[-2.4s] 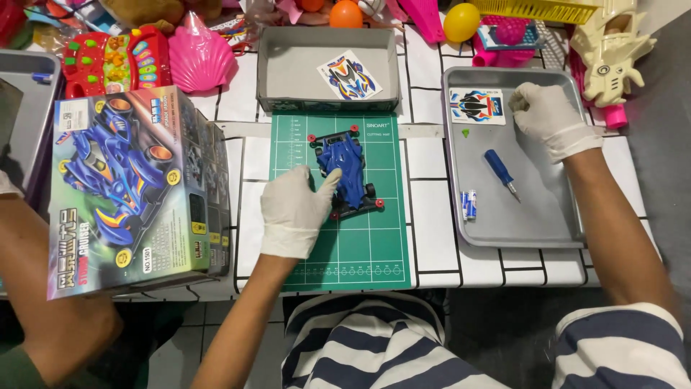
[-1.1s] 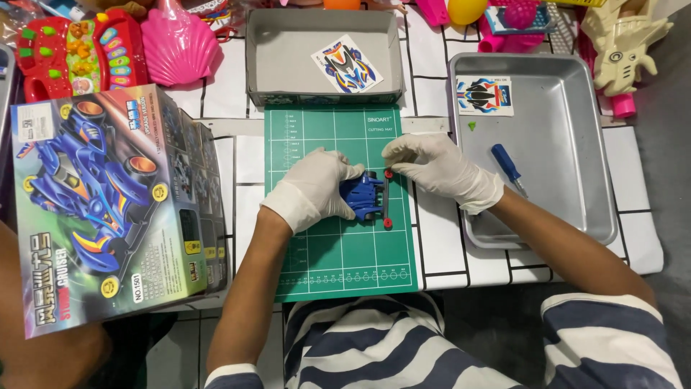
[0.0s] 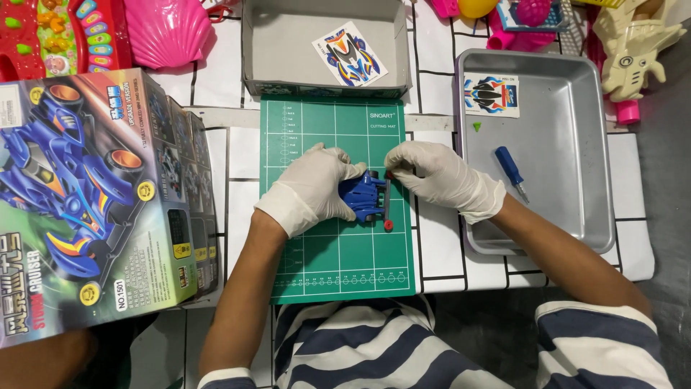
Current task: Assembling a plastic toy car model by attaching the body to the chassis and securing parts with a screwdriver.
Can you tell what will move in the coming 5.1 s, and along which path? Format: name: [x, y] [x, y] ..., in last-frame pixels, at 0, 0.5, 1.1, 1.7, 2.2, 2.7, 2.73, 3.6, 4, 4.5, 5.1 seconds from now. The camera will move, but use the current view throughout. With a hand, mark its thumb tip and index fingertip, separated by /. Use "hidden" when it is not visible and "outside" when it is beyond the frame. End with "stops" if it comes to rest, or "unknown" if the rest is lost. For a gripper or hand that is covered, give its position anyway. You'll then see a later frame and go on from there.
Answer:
blue toy car: [345, 198] [347, 196] [346, 196] [347, 196] [347, 196] [346, 195] [346, 195] [345, 196] [345, 194] [336, 182] [336, 181]
left hand: [352, 226]/[366, 178] [351, 224]/[366, 175] [351, 221]/[366, 171] [353, 222]/[366, 173] [353, 222]/[366, 173] [352, 223]/[366, 174] [352, 223]/[366, 174] [352, 222]/[366, 172] [354, 222]/[365, 176] [347, 210]/[349, 156] [346, 206]/[350, 155]
right hand: [390, 167]/[383, 166] [394, 170]/[389, 168] [396, 170]/[394, 175] [396, 169]/[394, 174] [395, 169]/[395, 175] [396, 171]/[397, 174] [397, 172]/[397, 174] [402, 172]/[397, 173] [397, 171]/[393, 172] [563, 93]/[551, 84] [561, 87]/[543, 84]

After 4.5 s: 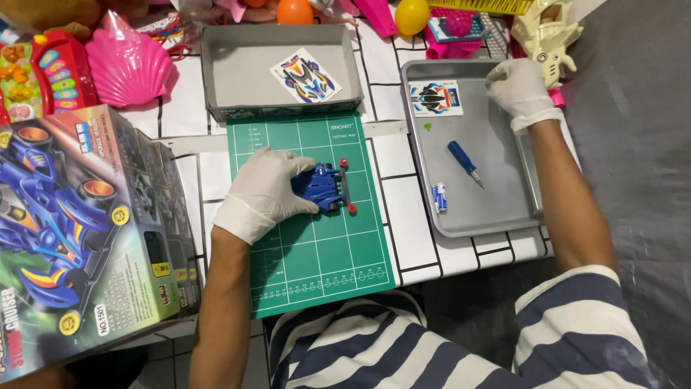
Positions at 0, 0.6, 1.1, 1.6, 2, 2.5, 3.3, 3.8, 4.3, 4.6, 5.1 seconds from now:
right hand: [496, 89]/[485, 83] [495, 85]/[480, 84] [371, 193]/[368, 188] [351, 206]/[358, 205] [350, 209]/[362, 207] [351, 207]/[366, 210] [352, 206]/[366, 211] [351, 204]/[361, 214] [353, 204]/[364, 212] stops

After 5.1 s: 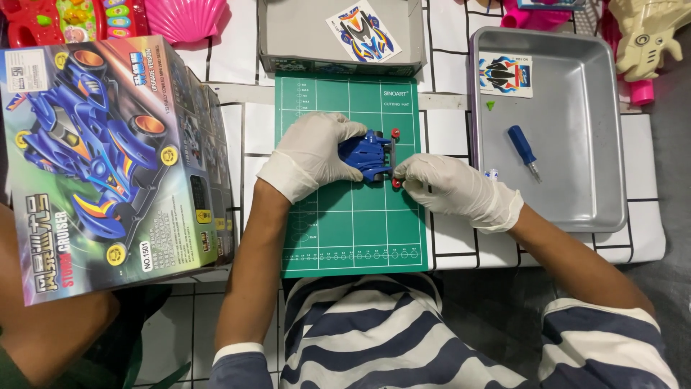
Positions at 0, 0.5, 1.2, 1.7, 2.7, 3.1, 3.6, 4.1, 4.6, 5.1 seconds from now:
blue-handled screwdriver: [524, 149] [524, 149] [524, 149] [525, 129] [431, 113] [429, 112] [426, 116] stops
left hand: [362, 179]/[369, 135] [363, 177]/[369, 135] [363, 177]/[368, 134] [368, 187]/[371, 134] [378, 186]/[368, 138] stops
right hand: [403, 182]/[410, 187] [397, 179]/[400, 186] [419, 163]/[427, 159] [520, 136]/[517, 113] [440, 99]/[441, 87] [438, 99]/[440, 88] [438, 105]/[440, 97] [433, 109]/[435, 90] [433, 107]/[432, 91] [434, 106]/[431, 82]

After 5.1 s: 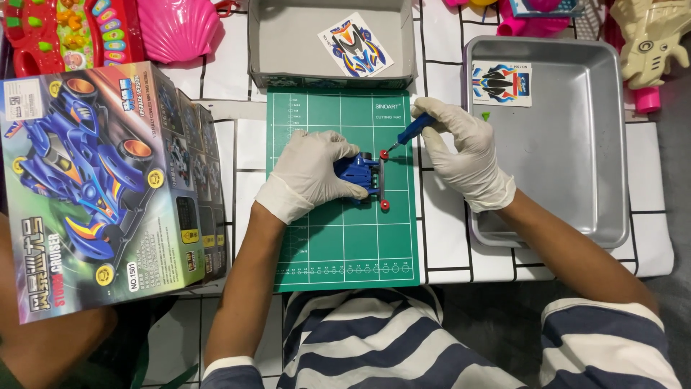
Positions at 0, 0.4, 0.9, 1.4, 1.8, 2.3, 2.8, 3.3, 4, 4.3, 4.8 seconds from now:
blue toy car: [343, 175] [344, 175] [342, 175] [342, 175] [342, 175] [342, 176] [342, 176] [343, 175] [345, 176] [345, 178] [366, 184]
blue-handled screwdriver: [410, 132] [417, 131] [398, 186] [397, 183] [396, 183] [385, 189] [382, 192] [391, 195] [407, 195] [455, 146] [474, 121]
left hand: [368, 201]/[358, 154] [367, 201]/[358, 154] [368, 200]/[357, 154] [367, 200]/[358, 155] [367, 201]/[358, 155] [367, 201]/[357, 155] [367, 203]/[357, 156] [365, 199]/[358, 154] [368, 203]/[362, 153] [384, 211]/[354, 153] [338, 220]/[392, 181]
right hand: [421, 122]/[416, 100] [421, 123]/[424, 108] [398, 182]/[394, 159] [398, 182]/[387, 160] [395, 186]/[387, 162] [381, 193]/[368, 169] [382, 193]/[366, 177] [381, 203]/[374, 184] [405, 196]/[399, 174] [454, 139]/[469, 109] [481, 111]/[487, 92]

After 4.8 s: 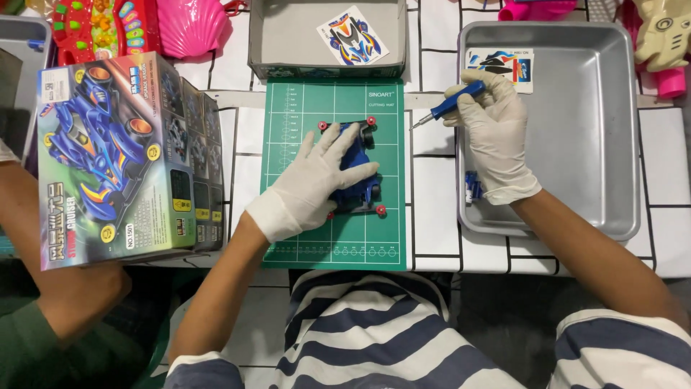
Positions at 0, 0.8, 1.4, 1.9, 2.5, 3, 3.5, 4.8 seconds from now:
blue toy car: [350, 169] [328, 174] [327, 174] [327, 173] [326, 171] [324, 171] [325, 174] [333, 184]
blue-handled screwdriver: [449, 104] [389, 110] [373, 120] [365, 130] [368, 137] [370, 141] [373, 137] [374, 123]
left hand: [324, 203]/[374, 166] [344, 190]/[322, 148] [341, 187]/[324, 146] [339, 187]/[322, 145] [339, 185]/[322, 145] [340, 186]/[323, 145] [339, 188]/[325, 144] [327, 203]/[343, 169]
right hand: [460, 95]/[467, 77] [389, 107]/[393, 74] [371, 118]/[370, 90] [361, 129]/[357, 110] [367, 136]/[358, 120] [367, 141]/[362, 127] [366, 138]/[362, 120] [369, 124]/[365, 94]

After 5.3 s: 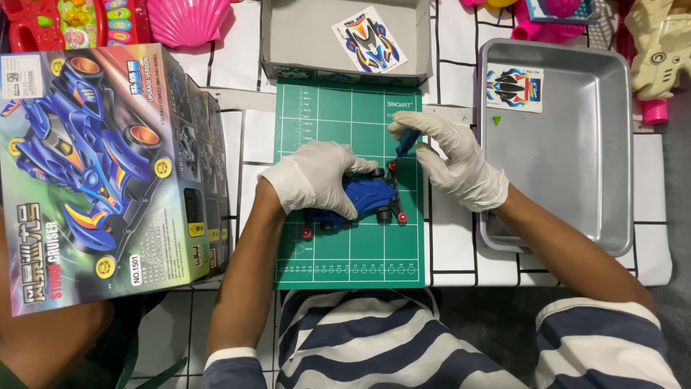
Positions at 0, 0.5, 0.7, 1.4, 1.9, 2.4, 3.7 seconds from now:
blue toy car: [356, 198] [357, 199] [357, 199] [360, 198] [361, 190] [361, 31] [332, 92]
blue-handled screwdriver: [406, 143] [403, 140] [408, 139] [471, 108] [522, 165] [523, 164] [513, 173]
open gray cardboard box: [344, 37] [344, 37] [344, 37] [344, 37] [344, 37] [344, 37] [359, 104]
left hand: [353, 221]/[375, 173] [354, 221]/[373, 175] [354, 220]/[373, 175] [357, 222]/[369, 168] [360, 221]/[350, 186] [369, 47]/[353, 18] [396, 146]/[399, 155]
right hand: [406, 141]/[393, 118] [398, 144]/[393, 118] [396, 145]/[396, 115] [448, 124]/[472, 73] [506, 173]/[517, 145] [512, 163]/[520, 145] [533, 148]/[538, 133]

